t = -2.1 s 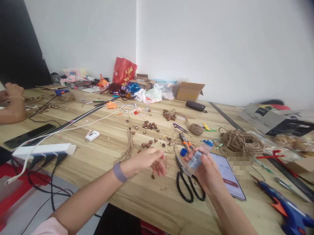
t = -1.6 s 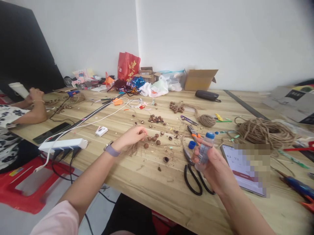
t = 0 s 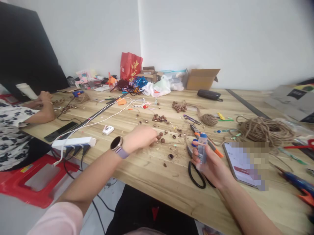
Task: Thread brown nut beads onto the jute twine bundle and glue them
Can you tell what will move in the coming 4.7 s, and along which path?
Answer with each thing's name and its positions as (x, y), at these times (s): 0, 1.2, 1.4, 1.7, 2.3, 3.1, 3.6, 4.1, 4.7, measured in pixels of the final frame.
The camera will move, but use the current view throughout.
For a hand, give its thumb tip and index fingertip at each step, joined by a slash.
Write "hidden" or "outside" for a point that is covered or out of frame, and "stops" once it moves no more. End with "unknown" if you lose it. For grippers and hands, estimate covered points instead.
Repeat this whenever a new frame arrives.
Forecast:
clear glue bottle with blue tip: (202, 150) (186, 142) (183, 140) (192, 141) (189, 146) (191, 146) (191, 145) (210, 149) (204, 138)
frayed jute twine bundle: hidden hidden (154, 157) (172, 161) (169, 158) (170, 159) (170, 160) (170, 158) (168, 158)
dark brown nut bead: hidden hidden hidden hidden (163, 137) (172, 138) (172, 140) (171, 138) (174, 141)

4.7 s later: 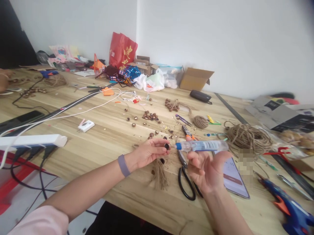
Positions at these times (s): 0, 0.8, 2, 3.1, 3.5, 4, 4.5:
clear glue bottle with blue tip: (202, 146) (186, 124) (181, 127) (181, 128) (180, 128) (180, 129) (184, 132)
dark brown nut bead: (167, 146) (164, 141) (165, 142) (165, 142) (165, 142) (165, 144) (162, 141)
left hand: (168, 151)/(169, 142) (163, 142)/(166, 137) (163, 144)/(166, 139) (162, 142)/(165, 140) (163, 142)/(166, 140) (164, 143)/(164, 141) (161, 142)/(162, 139)
right hand: (212, 144)/(184, 143) (180, 125)/(178, 125) (175, 127)/(176, 131) (173, 128)/(176, 131) (172, 128)/(176, 133) (170, 131)/(175, 136) (177, 124)/(179, 134)

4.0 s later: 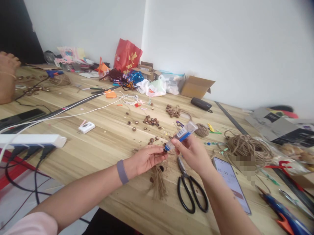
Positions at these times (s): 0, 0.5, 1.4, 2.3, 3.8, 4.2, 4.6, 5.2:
clear glue bottle with blue tip: (181, 136) (184, 139) (171, 122) (173, 119) stops
frayed jute twine bundle: (158, 180) (159, 180) (159, 177) (158, 172) (169, 168) stops
dark brown nut bead: (165, 150) (163, 147) (163, 144) (159, 140) (163, 152) stops
left hand: (164, 149)/(165, 148) (162, 148)/(162, 145) (161, 145)/(163, 142) (160, 142)/(161, 139) (163, 151)/(165, 148) (164, 151)/(165, 149) (165, 153)/(165, 150) (165, 156)/(166, 151)
right hand: (172, 138)/(176, 143) (178, 131)/(180, 141) (171, 122)/(166, 123) (165, 147)/(166, 148) (167, 153)/(166, 156) (167, 154)/(165, 157) stops

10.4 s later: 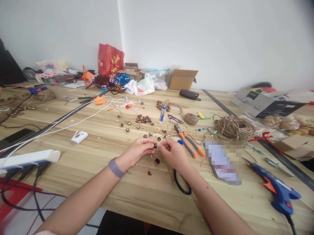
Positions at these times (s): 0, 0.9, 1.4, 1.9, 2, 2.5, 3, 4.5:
frayed jute twine bundle: (163, 159) (161, 163) (161, 161) (156, 156) stops
right hand: (160, 146)/(160, 149) (159, 149)/(158, 153) (157, 147)/(157, 151) (155, 147)/(156, 150) stops

